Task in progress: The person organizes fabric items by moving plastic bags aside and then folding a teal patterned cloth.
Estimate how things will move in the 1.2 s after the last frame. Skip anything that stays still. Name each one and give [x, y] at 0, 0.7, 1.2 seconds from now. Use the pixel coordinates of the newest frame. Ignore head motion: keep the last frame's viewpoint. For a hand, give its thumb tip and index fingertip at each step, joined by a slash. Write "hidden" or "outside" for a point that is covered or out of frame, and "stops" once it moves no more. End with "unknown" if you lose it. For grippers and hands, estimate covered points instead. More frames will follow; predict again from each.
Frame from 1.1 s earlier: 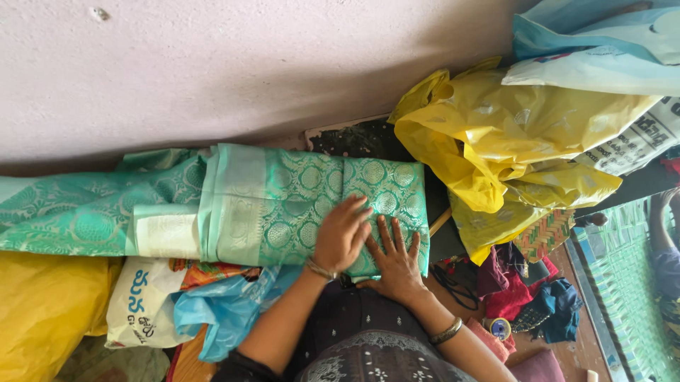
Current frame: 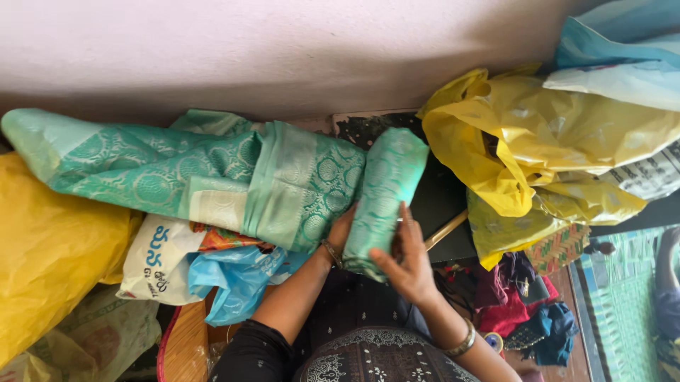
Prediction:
left hand: [361, 203]/[372, 196] [327, 198]/[347, 190] [282, 231]/[307, 219]
right hand: [372, 251]/[404, 202] [345, 272]/[345, 216] [358, 264]/[339, 220]

